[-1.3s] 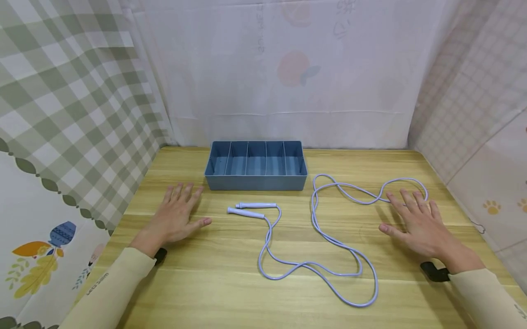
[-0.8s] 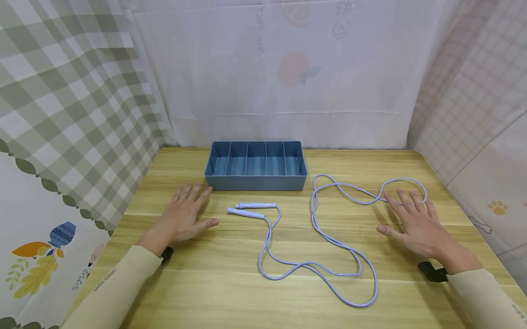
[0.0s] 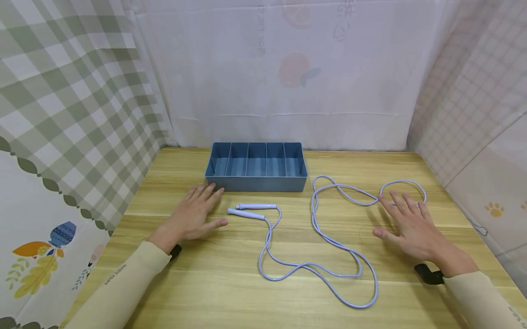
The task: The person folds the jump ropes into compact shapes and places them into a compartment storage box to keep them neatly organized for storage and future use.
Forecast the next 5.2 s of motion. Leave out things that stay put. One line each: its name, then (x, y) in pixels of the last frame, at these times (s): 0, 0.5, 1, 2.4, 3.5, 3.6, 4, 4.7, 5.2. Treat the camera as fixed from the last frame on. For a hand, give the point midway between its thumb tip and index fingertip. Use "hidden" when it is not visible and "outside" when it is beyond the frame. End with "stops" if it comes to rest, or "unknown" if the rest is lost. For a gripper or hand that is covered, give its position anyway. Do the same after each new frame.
left hand: (228, 205) (235, 205) (242, 203) (258, 202) (261, 205) (261, 206) (261, 208) (260, 203) (258, 201)

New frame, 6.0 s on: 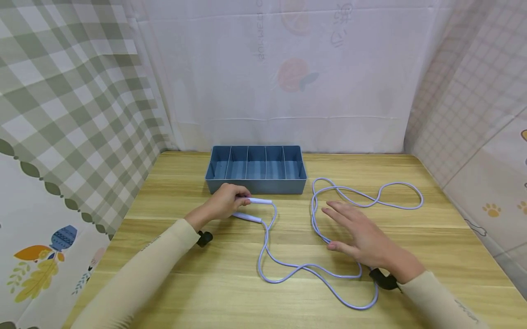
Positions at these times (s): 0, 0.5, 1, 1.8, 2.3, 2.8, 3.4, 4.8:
lavender jump rope: (316, 231) (315, 230) (313, 209) (313, 210) (314, 225) (314, 225) (315, 224) (314, 219)
right hand: (332, 229) (310, 236) (298, 240) (275, 230) (260, 227) (251, 225) (246, 224) (259, 223)

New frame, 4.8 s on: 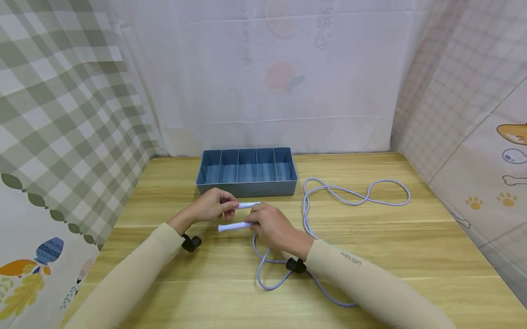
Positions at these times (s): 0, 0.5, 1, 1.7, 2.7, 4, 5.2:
lavender jump rope: (306, 219) (306, 219) (306, 220) (306, 218) (305, 213) (277, 208) (290, 202)
left hand: (242, 208) (244, 213) (246, 216) (248, 219) (244, 217) (237, 213) (239, 214)
right hand: (251, 226) (255, 221) (256, 219) (258, 218) (261, 213) (288, 212) (303, 205)

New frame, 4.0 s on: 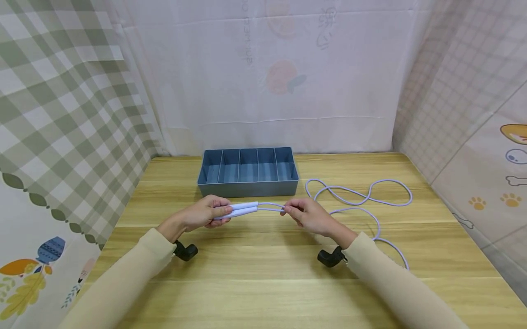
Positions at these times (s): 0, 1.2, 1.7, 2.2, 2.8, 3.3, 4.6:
lavender jump rope: (278, 208) (292, 202) (293, 202) (282, 225) (274, 213) (281, 229) (284, 227)
left hand: (238, 213) (240, 214) (243, 203) (254, 201) (265, 220) (270, 231) (276, 233)
right hand: (289, 212) (305, 205) (307, 212) (301, 236) (282, 239) (279, 223) (290, 214)

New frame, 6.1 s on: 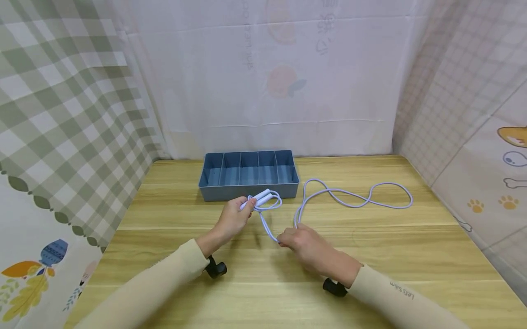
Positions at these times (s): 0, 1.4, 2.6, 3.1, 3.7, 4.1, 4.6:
lavender jump rope: (267, 199) (288, 222) (271, 210) (288, 236) (288, 223) (276, 208) (267, 205)
left hand: (260, 207) (281, 229) (266, 212) (280, 238) (280, 227) (271, 210) (265, 208)
right hand: (287, 245) (289, 219) (286, 247) (298, 214) (292, 220) (283, 230) (281, 247)

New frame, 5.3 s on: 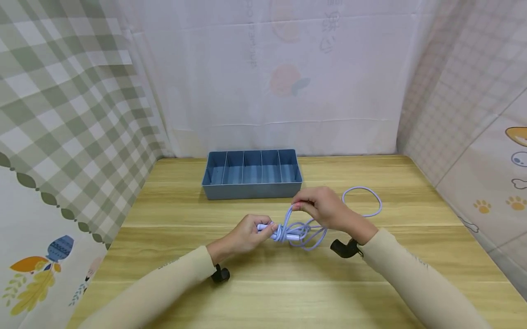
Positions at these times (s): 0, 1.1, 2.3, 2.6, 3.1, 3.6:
lavender jump rope: (288, 233) (274, 201) (290, 233) (292, 235) (292, 219) (285, 205)
left hand: (281, 233) (268, 199) (282, 231) (284, 235) (284, 224) (279, 210)
right hand: (298, 211) (283, 225) (302, 212) (300, 210) (296, 211) (289, 220)

